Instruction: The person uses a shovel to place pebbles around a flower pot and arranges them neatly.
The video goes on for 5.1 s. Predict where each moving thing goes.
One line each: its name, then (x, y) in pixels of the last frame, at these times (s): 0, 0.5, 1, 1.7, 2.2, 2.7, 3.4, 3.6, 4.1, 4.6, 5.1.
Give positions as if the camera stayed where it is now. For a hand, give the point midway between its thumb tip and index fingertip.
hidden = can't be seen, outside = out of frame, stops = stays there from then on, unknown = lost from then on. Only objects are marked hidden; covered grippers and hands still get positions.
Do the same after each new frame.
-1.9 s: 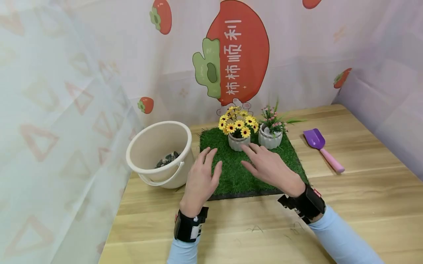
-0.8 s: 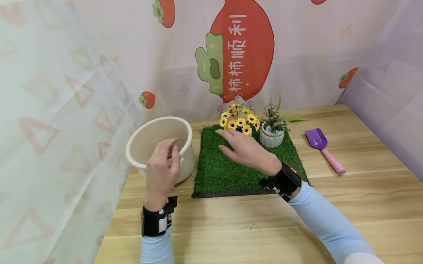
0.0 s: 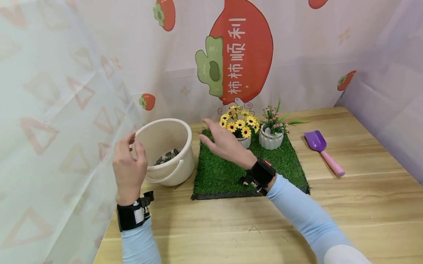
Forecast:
cream plastic bucket: (163, 151) (163, 151) (163, 151) (163, 150) (164, 149) (163, 150) (164, 153) (166, 151) (171, 152) (176, 157) (183, 162)
left hand: (131, 138) (126, 134) (120, 134) (126, 138) (125, 140) (124, 143) (125, 146) (126, 146) (131, 149) (137, 154) (144, 159)
right hand: (198, 128) (191, 128) (189, 130) (182, 135) (183, 137) (186, 137) (188, 136) (191, 134) (196, 132) (203, 136) (210, 141)

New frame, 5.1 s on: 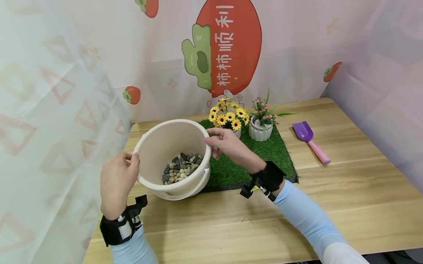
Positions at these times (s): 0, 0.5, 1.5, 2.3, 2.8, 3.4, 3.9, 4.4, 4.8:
left hand: (130, 157) (128, 157) (133, 151) (135, 142) (138, 144) stops
right hand: (200, 136) (201, 141) (218, 139) (256, 140) (274, 145) (295, 146) (302, 143) (310, 144) (310, 149)

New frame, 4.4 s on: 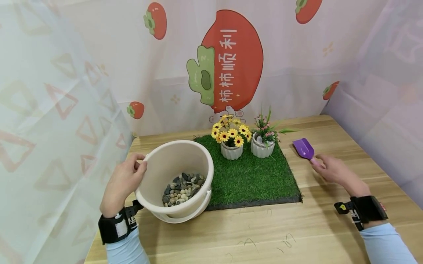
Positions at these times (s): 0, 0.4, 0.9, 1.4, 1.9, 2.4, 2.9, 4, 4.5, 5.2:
purple shovel with pink handle: (312, 159) (312, 160) (312, 160) (314, 161) (316, 160) (318, 158) (317, 159) (300, 165) (292, 165) (281, 162)
right hand: (312, 160) (313, 164) (313, 167) (315, 166) (314, 162) (317, 158) (318, 158) (304, 163) (299, 162) (291, 159)

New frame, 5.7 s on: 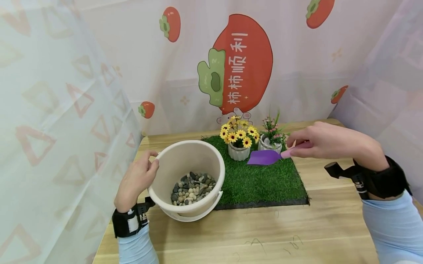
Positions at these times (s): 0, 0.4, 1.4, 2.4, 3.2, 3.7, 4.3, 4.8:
purple shovel with pink handle: (282, 155) (270, 149) (224, 164) (208, 186) (204, 185) (192, 184) (191, 181) (189, 180)
right hand: (288, 156) (276, 151) (225, 165) (208, 181) (203, 182) (193, 185) (192, 181) (190, 179)

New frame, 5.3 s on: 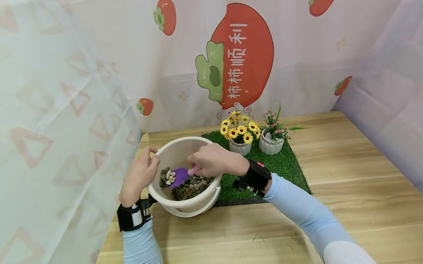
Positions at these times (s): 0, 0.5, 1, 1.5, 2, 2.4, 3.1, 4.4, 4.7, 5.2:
purple shovel with pink handle: (188, 172) (188, 174) (189, 170) (190, 168) (196, 163) (203, 157) (216, 147) (237, 140) (240, 144) (243, 152)
small scoopful of pebbles: (169, 177) (168, 177) (164, 171) (165, 168) (172, 164) (177, 158) (192, 143) (214, 135) (217, 137) (223, 145)
right hand: (193, 170) (192, 173) (193, 173) (194, 172) (199, 169) (205, 163) (220, 151) (240, 145) (241, 147) (245, 155)

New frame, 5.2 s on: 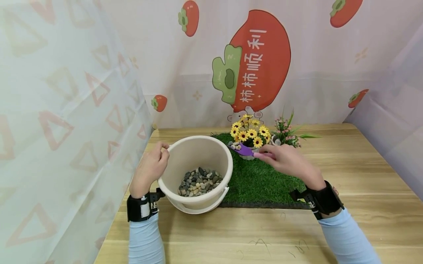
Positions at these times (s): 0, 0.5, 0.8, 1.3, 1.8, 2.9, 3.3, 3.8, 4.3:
purple shovel with pink handle: (254, 155) (254, 158) (254, 160) (257, 162) (264, 164) (274, 157) (277, 150) (273, 141) (263, 137)
small scoopful of pebbles: (235, 147) (238, 151) (237, 154) (237, 158) stops
right hand: (256, 158) (255, 162) (255, 162) (262, 165) (271, 168) (278, 157) (284, 152) (282, 144) (272, 140)

